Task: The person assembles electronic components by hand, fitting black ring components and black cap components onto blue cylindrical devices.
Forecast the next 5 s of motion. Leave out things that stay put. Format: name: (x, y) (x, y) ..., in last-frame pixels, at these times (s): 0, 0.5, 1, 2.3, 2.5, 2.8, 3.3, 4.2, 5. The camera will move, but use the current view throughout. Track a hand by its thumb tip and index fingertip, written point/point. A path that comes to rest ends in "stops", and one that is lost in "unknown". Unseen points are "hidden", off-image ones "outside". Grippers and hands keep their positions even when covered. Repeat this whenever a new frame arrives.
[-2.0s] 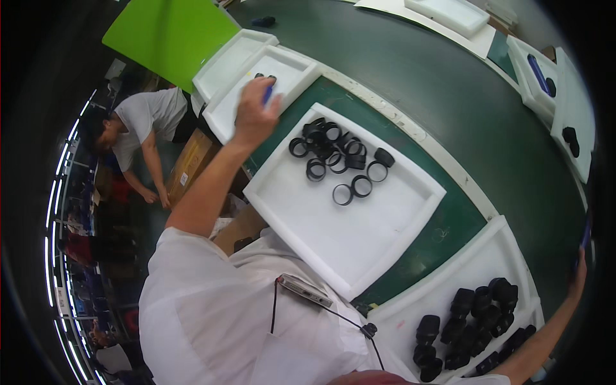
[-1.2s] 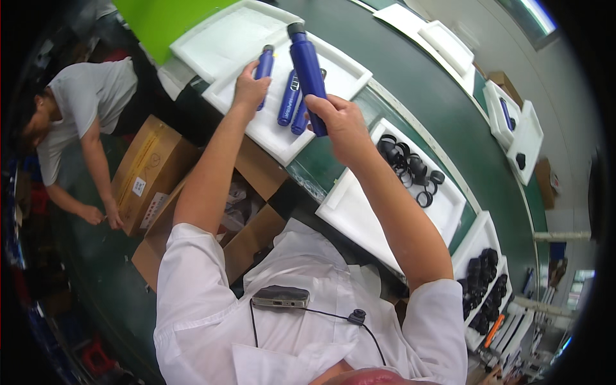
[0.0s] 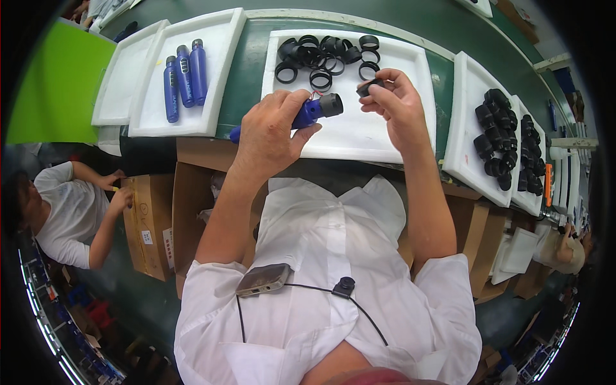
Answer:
blue microphone body: (289, 117) (326, 127) (330, 115) (334, 123) (333, 123) (338, 126) (348, 118) (339, 116) (338, 121)
black plastic ring: (370, 88) (374, 103) (377, 98) (362, 119) (361, 121) (361, 126) (366, 118) (359, 111) (362, 118)
black mesh microphone cap: hidden hidden hidden hidden hidden hidden (488, 148) (391, 105) (389, 115)
left hand: (314, 127)/(310, 99) (358, 138)/(349, 102) (359, 123)/(359, 90) (361, 139)/(363, 105) (359, 139)/(363, 106) (356, 141)/(366, 113) (366, 132)/(369, 105) (369, 125)/(364, 94) (366, 135)/(368, 95)
right hand: (368, 89)/(372, 72) (379, 119)/(380, 97) (382, 116)/(380, 84) (367, 133)/(369, 100) (371, 139)/(367, 111) (363, 139)/(362, 120) (481, 153)/(487, 140) (394, 124)/(402, 84) (388, 131)/(393, 107)

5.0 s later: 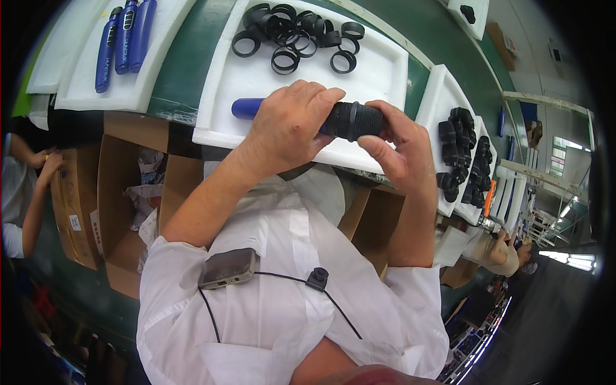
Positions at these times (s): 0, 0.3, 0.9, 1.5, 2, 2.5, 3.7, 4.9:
blue microphone body: (298, 114) (293, 110) (312, 122) (321, 123) (334, 126) (332, 119) (332, 124) (332, 127)
black plastic ring: (329, 117) (328, 117) (344, 122) (342, 121) (349, 125) hidden (356, 127) (352, 128)
black mesh microphone cap: (361, 121) (354, 122) (370, 126) (376, 126) (373, 130) (374, 126) (387, 135) (386, 136)
left hand: (326, 134)/(344, 94) (308, 126)/(320, 97) (335, 138)/(349, 107) (343, 148)/(345, 111) (355, 154)/(351, 115) (348, 151)/(349, 113) (353, 155)/(358, 114) (350, 156)/(353, 119)
right hand: (357, 140)/(367, 112) (358, 123)/(357, 121) (386, 116)/(373, 127) (386, 127)/(378, 120) (387, 130)/(381, 124) (390, 137)/(382, 130) (391, 153)/(390, 118) (391, 150)/(389, 119)

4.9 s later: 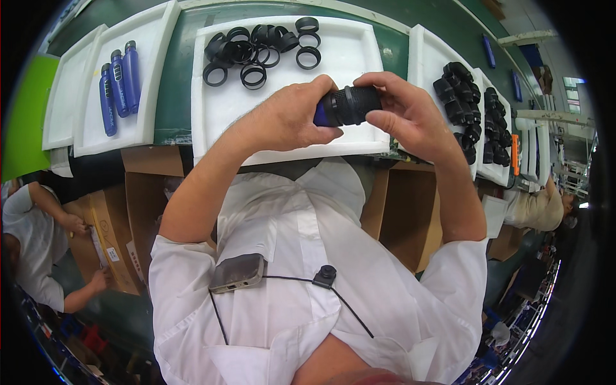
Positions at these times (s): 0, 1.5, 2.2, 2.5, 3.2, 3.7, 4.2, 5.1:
blue microphone body: (310, 113) (321, 126) (312, 104) (323, 116) (329, 115) (338, 118) (338, 118) (265, 58)
black plastic ring: (329, 109) (344, 115) hidden hidden hidden hidden hidden hidden
black mesh microphone cap: (358, 104) (371, 119) (365, 98) (370, 114) (386, 122) (389, 129) (383, 129) (286, 40)
left hand: (335, 135)/(328, 100) (336, 145)/(336, 111) (331, 118)/(330, 92) (334, 138)/(345, 102) (318, 123)/(320, 103) (319, 117)/(324, 101) (323, 126)/(322, 107) (276, 76)/(261, 65)
right hand: (366, 116)/(358, 87) (373, 92)/(368, 97) (361, 69)/(364, 92) (349, 130)/(352, 96) (352, 133)/(357, 114) (354, 140)/(361, 114) (355, 128)/(357, 103) (370, 81)/(375, 54)

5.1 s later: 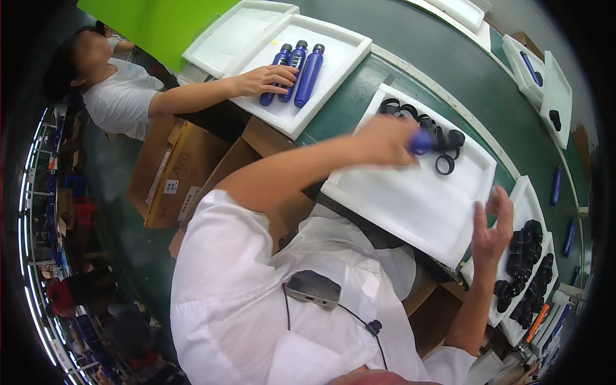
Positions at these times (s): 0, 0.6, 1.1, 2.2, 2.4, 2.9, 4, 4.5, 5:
blue microphone body: (416, 141) (335, 42) (449, 53) (465, 76) (465, 76) (465, 76) (465, 76) (465, 76) hidden
blue microphone body: (309, 76) (309, 76) (309, 76) (406, 136) (418, 155) (423, 173) (425, 201) (430, 201) (431, 210)
black plastic ring: (445, 165) (445, 165) (445, 165) (474, 172) (474, 181) (476, 192) (446, 210) (444, 208) (450, 218)
black mesh microphone cap: (439, 141) (356, 22) (474, 67) (486, 95) (486, 95) (486, 95) (486, 95) (486, 95) hidden
black mesh microphone cap: hidden hidden hidden hidden hidden (521, 243) (521, 243) (516, 233) (478, 226)
left hand: (410, 158)/(403, 140) (350, 48)/(340, 42) (454, 65)/(460, 53) (401, 150)/(418, 122) (410, 168)/(430, 144) (416, 185)/(437, 165) (429, 218)/(446, 197) (427, 215)/(444, 191) (437, 229)/(453, 201)
right hand: (470, 203)/(485, 185) (440, 209)/(445, 200) (435, 215)/(441, 208) (461, 176)/(472, 166) (468, 184)/(475, 171) (465, 197)/(476, 182) (429, 218)/(455, 179) (508, 242)/(519, 233) (466, 239)/(490, 207)

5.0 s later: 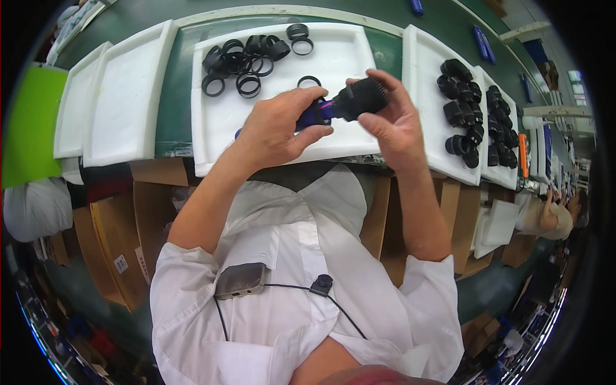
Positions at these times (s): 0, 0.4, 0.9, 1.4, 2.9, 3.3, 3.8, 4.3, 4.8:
blue microphone body: (294, 119) (289, 128) (285, 127) (289, 135) (290, 135) (288, 128) (302, 126) (307, 115) (296, 122)
black plastic ring: (320, 112) (320, 120) (316, 121) (324, 129) (328, 128) (331, 121) (342, 123) (346, 121) (332, 129)
black mesh microphone cap: (362, 98) (340, 118) (341, 116) (333, 125) (333, 126) (341, 121) (357, 124) (363, 125) (343, 135)
left hand: (325, 132)/(321, 94) (326, 142)/(325, 104) (319, 144)/(318, 106) (323, 152)/(322, 115) (325, 153)/(326, 118) (323, 146)/(324, 110) (313, 154)/(312, 124) (308, 124)/(309, 103) (291, 143)/(294, 122)
right hand: (359, 120)/(369, 71) (340, 137)/(346, 100) (358, 130)/(354, 96) (356, 124)/(354, 115) (351, 129)/(358, 123) (347, 120)/(354, 132) (356, 103)/(361, 124) (342, 131)/(354, 116) (326, 149)/(334, 121)

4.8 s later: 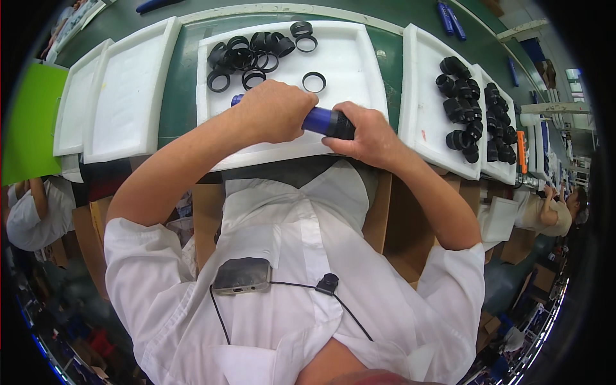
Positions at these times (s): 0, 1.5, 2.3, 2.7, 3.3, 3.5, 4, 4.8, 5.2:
blue microphone body: (300, 116) (111, 89) stops
blue microphone body: hidden outside (232, 72) (266, 102) (277, 102) (283, 109) (291, 119) (282, 99) (296, 113)
black plastic ring: (314, 83) (314, 83) (314, 83) (360, 37) (311, 59) (304, 79) (312, 103) (297, 82) (311, 99)
black mesh microphone cap: (347, 127) (114, 60) stops
black mesh microphone cap: hidden hidden (452, 83) (452, 83) (452, 83) (452, 83) (452, 83) (420, 58) (339, 97)
left hand: (295, 137)/(298, 117) (161, 82)/(149, 63) (252, 45)/(236, 28) (296, 97)/(283, 76) (296, 109)/(290, 80) (307, 109)/(299, 79) (306, 124)/(307, 87) (305, 110)/(296, 71) (320, 122)/(317, 90)
right hand: (330, 143)/(338, 115) outside (310, 111)/(314, 80) (346, 51)/(353, 34) (313, 89)/(307, 50) (309, 105)/(307, 67) (302, 128)/(312, 85) (412, 79)/(417, 50) (337, 127)/(329, 77)

